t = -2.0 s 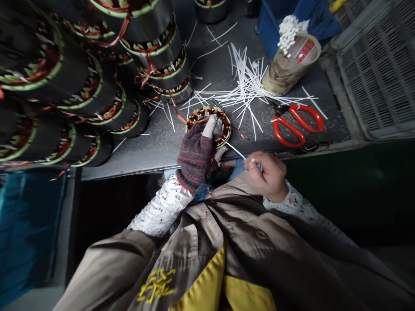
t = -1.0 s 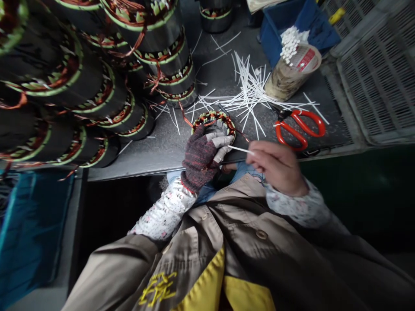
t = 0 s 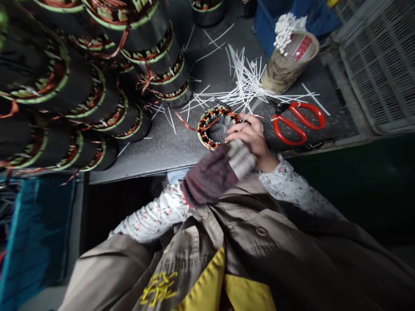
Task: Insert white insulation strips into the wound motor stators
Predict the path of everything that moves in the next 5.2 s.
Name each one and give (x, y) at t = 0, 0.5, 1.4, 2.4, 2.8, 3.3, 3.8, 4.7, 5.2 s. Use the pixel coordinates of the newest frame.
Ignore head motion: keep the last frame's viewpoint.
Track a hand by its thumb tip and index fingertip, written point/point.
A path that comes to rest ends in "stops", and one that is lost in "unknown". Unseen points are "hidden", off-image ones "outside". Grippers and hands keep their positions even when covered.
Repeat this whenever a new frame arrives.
white insulation strip: hidden hidden (255, 129) (263, 118) (243, 146) (243, 140) (232, 140) (234, 120) (267, 122)
left hand: (242, 173)/(243, 159) (214, 145)/(221, 143) (226, 146)/(223, 136) (230, 145)/(226, 118) (231, 143)/(223, 116) (225, 136)/(222, 116) (227, 139)/(229, 134) (239, 149)/(241, 140) (219, 147)/(226, 142)
right hand: (227, 148)/(226, 143) (253, 122)/(254, 126) (256, 160)/(244, 154) (273, 148)/(260, 148) (260, 164)/(258, 172) (236, 144)/(234, 143) (231, 138)/(234, 145) (242, 92)/(237, 109) (283, 43)/(286, 53)

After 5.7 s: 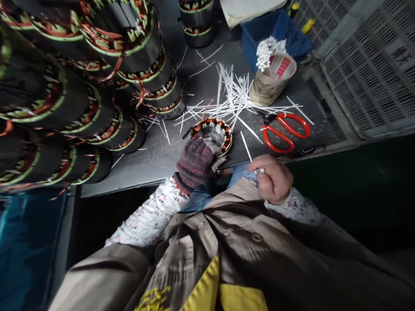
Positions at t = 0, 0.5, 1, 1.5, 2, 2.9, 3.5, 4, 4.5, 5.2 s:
copper-wound motor stator: (211, 139) (211, 138) (208, 139) (208, 139) (215, 141) (211, 143) (212, 143) (209, 141) (174, 98) outside
red-handled scissors: (280, 129) (280, 129) (280, 129) (280, 129) (280, 129) (256, 150) (257, 157) (256, 155) (286, 120) (286, 120)
stack of wound stators: (196, 22) (196, 22) (196, 22) (196, 22) (196, 22) (196, 22) (196, 22) (196, 22) (196, 22) outside
white insulation strip: (246, 147) (232, 160) (225, 154) (234, 156) (232, 136) (245, 129) hidden hidden hidden hidden
left hand: (223, 158)/(217, 152) (226, 158)/(220, 132) (221, 152)/(223, 148) (222, 154)/(225, 146) (228, 159)/(221, 156) (226, 167)/(216, 154) stops
right hand: (257, 177)/(253, 180) (240, 160)/(238, 171) (229, 155)/(230, 164) (235, 158)/(239, 172) (242, 123)/(240, 145) (245, 141)/(248, 127) (254, 155)/(249, 143) (251, 152)/(247, 141) (221, 101)/(217, 99) (188, 5)/(187, 18)

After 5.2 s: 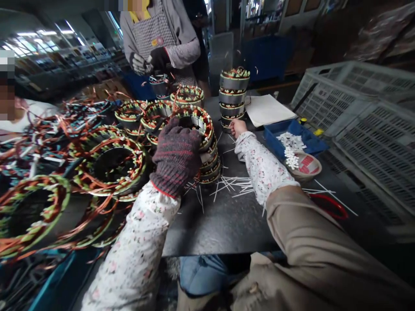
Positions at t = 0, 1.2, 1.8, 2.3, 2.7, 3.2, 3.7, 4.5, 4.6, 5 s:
copper-wound motor stator: (235, 79) (237, 96) (256, 115) (271, 124) (252, 109) (252, 110) (265, 142) (249, 229) (249, 229) (247, 220)
stack of wound stators: (232, 106) (234, 130) (246, 148) (258, 160) stops
white insulation strip: hidden hidden hidden hidden hidden hidden (347, 179) (307, 233) (291, 248) (279, 258)
left hand: (202, 151)/(196, 145) (205, 155)/(197, 142) (217, 159)/(202, 145) (229, 152)/(221, 107) (260, 130)/(252, 117) (268, 128)/(259, 117) (296, 154)/(284, 137) (260, 285)/(250, 260) (275, 300)/(278, 278) (265, 241)/(250, 207)
right hand: (229, 117)/(227, 121) (245, 126)/(244, 139) (242, 157)/(244, 170) (298, 171)/(293, 159) (306, 176)/(305, 178) (311, 171)/(301, 171) (353, 179)/(349, 177) (324, 290)/(318, 290) (319, 306)/(312, 306) (307, 295)/(304, 303)

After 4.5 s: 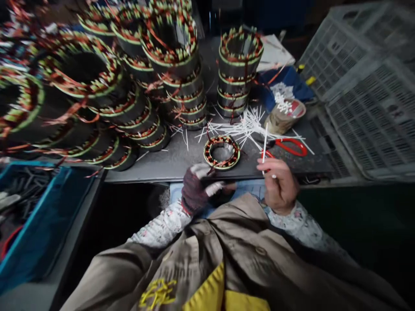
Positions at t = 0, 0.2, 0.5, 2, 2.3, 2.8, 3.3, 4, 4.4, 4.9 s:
copper-wound motor stator: (222, 152) (222, 152) (223, 149) (225, 148) (225, 148) (225, 148) (229, 152) (233, 149) (234, 149) (230, 150)
white insulation strip: (265, 147) (251, 161) (242, 173) (236, 161) (236, 159) (245, 158) (249, 149) (267, 146) (264, 142) hidden
left hand: (224, 189)/(220, 174) (232, 196)/(238, 182) (235, 166)/(227, 139) (233, 159)/(235, 156) (233, 161)/(234, 156) (234, 162)/(234, 157) (242, 168)/(237, 167) (228, 160)/(227, 161) (234, 167)/(232, 163) (240, 166)/(239, 149)
right hand: (265, 180)/(261, 180) (259, 190)/(255, 192) (255, 189)/(252, 197) (265, 148)/(262, 165) (233, 161)/(238, 170) (248, 159)/(244, 170) (261, 142)/(254, 160) (241, 165)/(241, 165) (284, 129)/(286, 129) (264, 178)/(255, 177)

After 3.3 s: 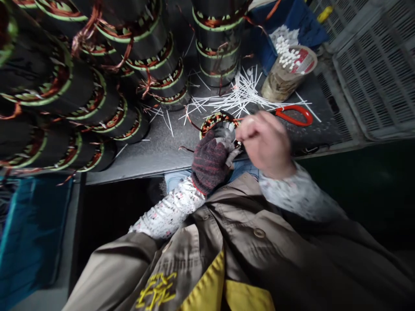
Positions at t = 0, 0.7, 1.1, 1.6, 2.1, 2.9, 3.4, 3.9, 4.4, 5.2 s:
copper-wound motor stator: (220, 132) (224, 129) (225, 128) (220, 130) (220, 130) (219, 129) (219, 129) (222, 130) (228, 128) (227, 127)
white insulation strip: (243, 126) (265, 119) (262, 114) hidden hidden hidden hidden hidden hidden hidden
white insulation strip: hidden hidden hidden (250, 133) (246, 151) (237, 145) (234, 145) (255, 136) (257, 125) hidden
left hand: (237, 150)/(231, 149) (219, 142)/(219, 144) (227, 150)/(225, 145) (234, 148)/(231, 128) (235, 147)/(229, 122) (231, 140)/(233, 137) (232, 143)/(235, 140) (236, 147)/(232, 143) unknown
right hand: (260, 115)/(251, 140) (236, 145)/(236, 146) (287, 92)/(290, 92) (263, 161)/(253, 160) (262, 182)/(255, 184) (244, 146)/(239, 153) (237, 147)/(242, 158) (269, 127)/(259, 145) (241, 148)/(232, 143) (298, 74)/(300, 75)

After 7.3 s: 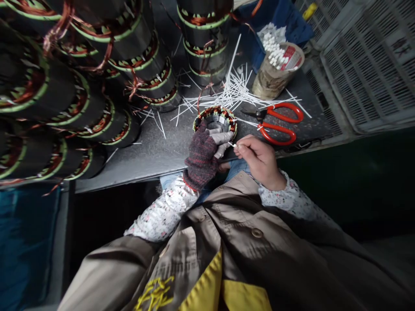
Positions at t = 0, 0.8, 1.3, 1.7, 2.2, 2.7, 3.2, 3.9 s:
red-handled scissors: (274, 120) (274, 120) (274, 120) (274, 120) (274, 120) (271, 127) (258, 136) (253, 150)
white insulation strip: (233, 145) (231, 145) (232, 147) (228, 141) (221, 132) (246, 124) hidden hidden
left hand: (226, 142)/(230, 138) (226, 146)/(234, 138) (226, 149)/(233, 139) (225, 145)/(228, 136) (228, 152)/(226, 146) (226, 154)/(219, 139) (223, 155)/(215, 142) (221, 154)/(215, 140)

